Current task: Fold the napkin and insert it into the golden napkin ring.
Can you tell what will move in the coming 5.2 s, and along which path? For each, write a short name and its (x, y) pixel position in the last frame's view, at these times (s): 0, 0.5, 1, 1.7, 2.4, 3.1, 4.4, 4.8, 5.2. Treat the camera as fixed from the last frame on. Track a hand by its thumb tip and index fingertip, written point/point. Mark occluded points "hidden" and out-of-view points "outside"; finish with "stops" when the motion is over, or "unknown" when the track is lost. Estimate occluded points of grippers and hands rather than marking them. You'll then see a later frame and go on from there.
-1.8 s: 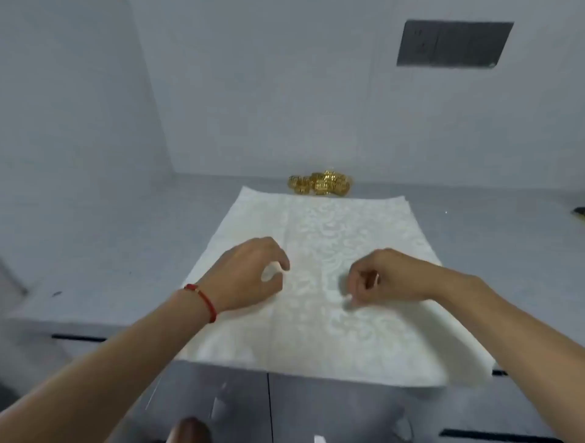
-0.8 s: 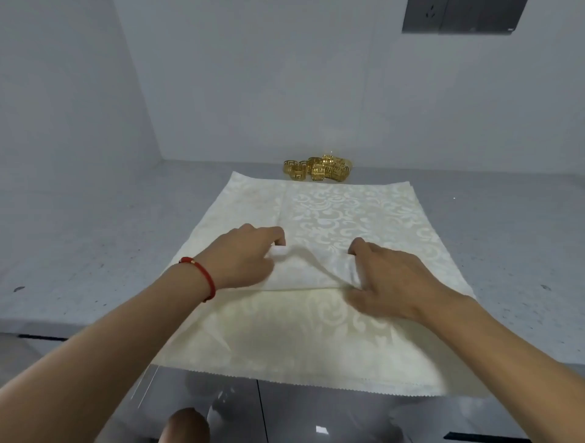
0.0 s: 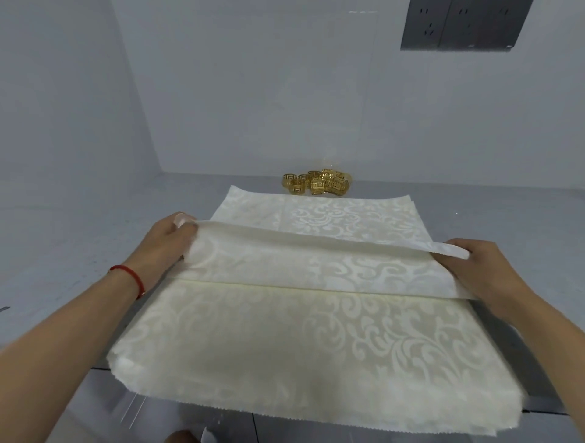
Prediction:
cream patterned napkin: (315, 248) (316, 288) (334, 302) (375, 303) (336, 277) (345, 255) (345, 261) stops
left hand: (193, 226)/(198, 232) (170, 262)/(183, 259) (181, 224)/(193, 226) (200, 223)/(211, 224) (326, 247)/(317, 231) (320, 203)/(321, 203) (340, 194)/(337, 201) (339, 195)/(345, 193) (337, 196)/(340, 200)
right hand: (430, 251)/(432, 262) (445, 291)/(447, 314) (431, 243)/(422, 253) (437, 314)/(452, 330) (337, 227)/(345, 209) (368, 205)/(371, 203) (365, 196)/(367, 203) (372, 199)/(365, 197) (369, 201)/(365, 202)

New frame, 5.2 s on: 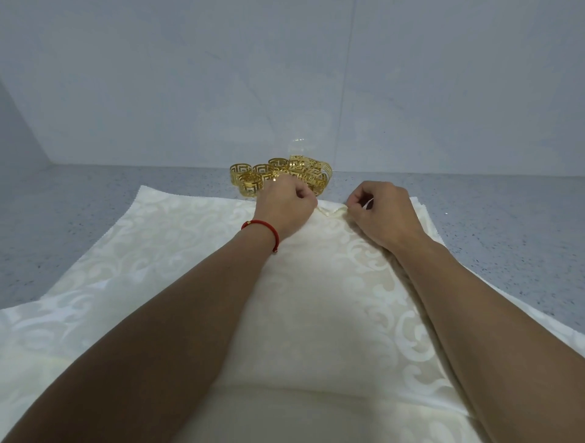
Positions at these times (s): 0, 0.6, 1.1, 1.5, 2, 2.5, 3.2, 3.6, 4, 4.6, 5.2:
left hand: (307, 199)/(312, 206) (323, 184)/(312, 204) (322, 204)/(321, 204) (308, 207)/(315, 216) (312, 210)/(320, 212) (305, 216)/(302, 227) (299, 227)/(297, 230) (274, 248)/(283, 258) (278, 241)/(288, 242) (268, 253)/(278, 255) (261, 253)/(278, 243)
right hand: (357, 207)/(350, 209) (342, 198)/(344, 212) (340, 211)/(342, 211) (349, 217)/(341, 218) (354, 218)/(347, 217) (350, 223)/(350, 226) (359, 234)/(355, 231) (371, 258)/(362, 256) (377, 253)/(377, 252) (370, 263)/(368, 258) (382, 262)/(370, 253)

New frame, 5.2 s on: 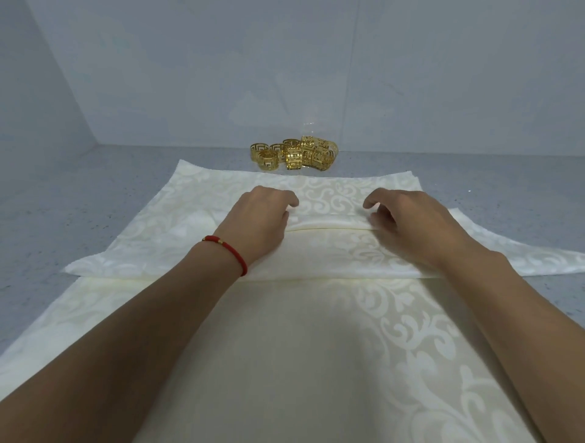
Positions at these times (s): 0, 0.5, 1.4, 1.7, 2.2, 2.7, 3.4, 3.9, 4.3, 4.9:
cream patterned napkin: (327, 248) (333, 240) (335, 237) (336, 237) (334, 239) (301, 238) (313, 240) (360, 249) (359, 245) (350, 245)
left hand: (281, 206)/(294, 201) (269, 215)/(288, 213) (283, 225)/(290, 228) (296, 223)/(293, 222) (283, 227)/(297, 234) (288, 233)/(287, 228) (300, 240)/(309, 242) (316, 244)/(295, 241) (316, 238)/(299, 240) (318, 235)/(302, 241)
right hand: (376, 215)/(367, 209) (388, 224)/(380, 217) (384, 233)/(380, 229) (383, 229)/(381, 227) (388, 240)/(391, 245) (308, 224)/(305, 204) (303, 232)/(310, 200) (408, 228)/(419, 240) (393, 241)/(407, 239) (377, 228)/(374, 220)

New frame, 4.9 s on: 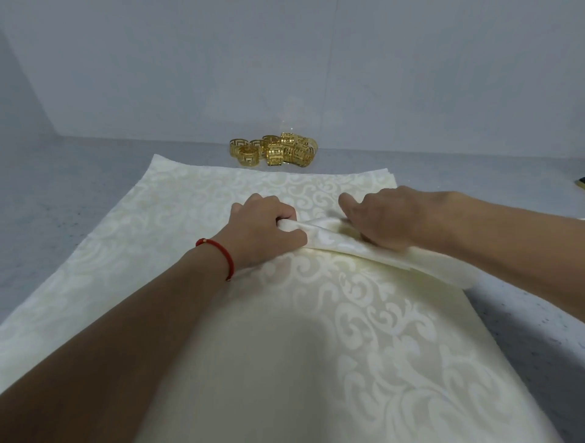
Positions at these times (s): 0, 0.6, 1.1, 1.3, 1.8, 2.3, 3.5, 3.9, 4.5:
cream patterned napkin: (334, 237) (344, 234) (345, 235) (323, 231) (323, 241) (322, 235) (330, 215) (244, 181) (236, 184)
left hand: (303, 228)/(287, 234) (299, 230)/(285, 235) (298, 230)/(284, 236) (289, 230)/(286, 234) (302, 231)/(285, 239) (315, 228)/(309, 224) (316, 215)/(317, 206) (214, 192)/(208, 187) (206, 194)/(197, 190)
right hand: (358, 220)/(355, 213) (385, 217)/(374, 227) (382, 215)/(364, 226) (358, 229)/(364, 226) (355, 234)/(361, 227) (330, 236)/(326, 212) (330, 217)/(317, 221) (303, 158)/(306, 148) (313, 159)/(309, 142)

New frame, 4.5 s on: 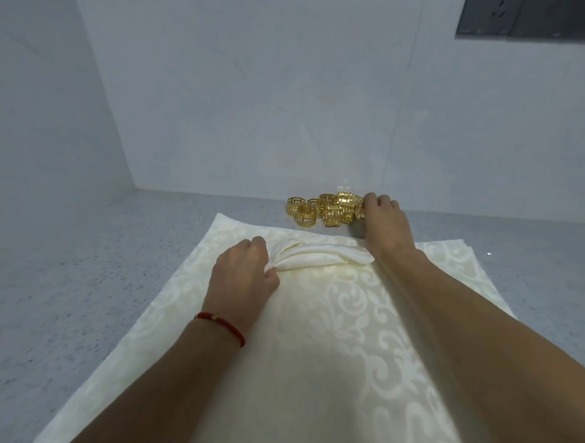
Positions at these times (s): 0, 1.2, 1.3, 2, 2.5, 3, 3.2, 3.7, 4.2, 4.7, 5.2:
cream patterned napkin: (297, 254) (321, 263) (327, 267) (338, 273) (348, 282) (351, 293) (344, 288) (340, 294) (338, 292) (348, 285) (359, 290)
golden napkin ring: (360, 210) (379, 279) (376, 281) (383, 281) (383, 282) (381, 286) (375, 286) (366, 298) (357, 291) (351, 284) (349, 289)
left hand: (266, 263)/(258, 259) (275, 273)/(274, 264) (285, 276)/(285, 268) (291, 281)/(296, 275) (308, 293)/(315, 291) (306, 295)/(313, 302) (298, 290)/(305, 294) (302, 293)/(308, 293) (321, 301)/(319, 291) (323, 296)/(319, 284) (363, 291)/(359, 284)
right hand: (374, 224)/(370, 207) (375, 296)/(376, 262) (371, 299)/(375, 265) (380, 297)/(378, 268) (376, 295)/(384, 269) (383, 301)/(382, 283) (377, 298)/(383, 288) (367, 313)/(381, 302) (364, 305)/(376, 300) (367, 285)/(360, 260) (363, 300)/(361, 273)

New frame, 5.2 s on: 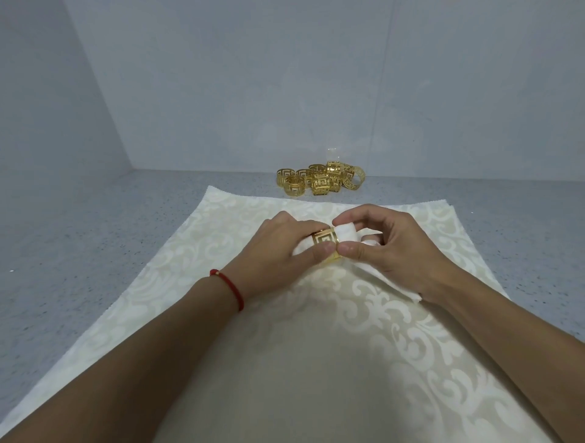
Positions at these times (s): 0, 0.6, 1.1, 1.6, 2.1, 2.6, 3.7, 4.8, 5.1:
cream patterned napkin: (334, 243) (324, 252) (316, 255) (319, 258) (304, 261) (312, 252) (160, 174) (161, 168) (163, 168)
golden napkin ring: (325, 243) (315, 250) (316, 254) (319, 256) (324, 256) (314, 250) (159, 172) (158, 165) (160, 166)
left hand: (336, 242)/(336, 239) (320, 266)/(316, 224) (293, 264)/(297, 222) (292, 240)/(298, 234) (292, 240)/(298, 239) (271, 229)/(280, 226) (129, 163)/(142, 160) (167, 182)/(168, 174) (167, 182)/(173, 175)
right hand: (337, 251)/(336, 227) (347, 241)/(371, 254) (341, 254)/(377, 258) (353, 237)/(374, 259) (315, 266)/(316, 247) (334, 232)/(349, 252) (214, 196)/(207, 188) (210, 203)/(203, 196) (210, 203)/(203, 197)

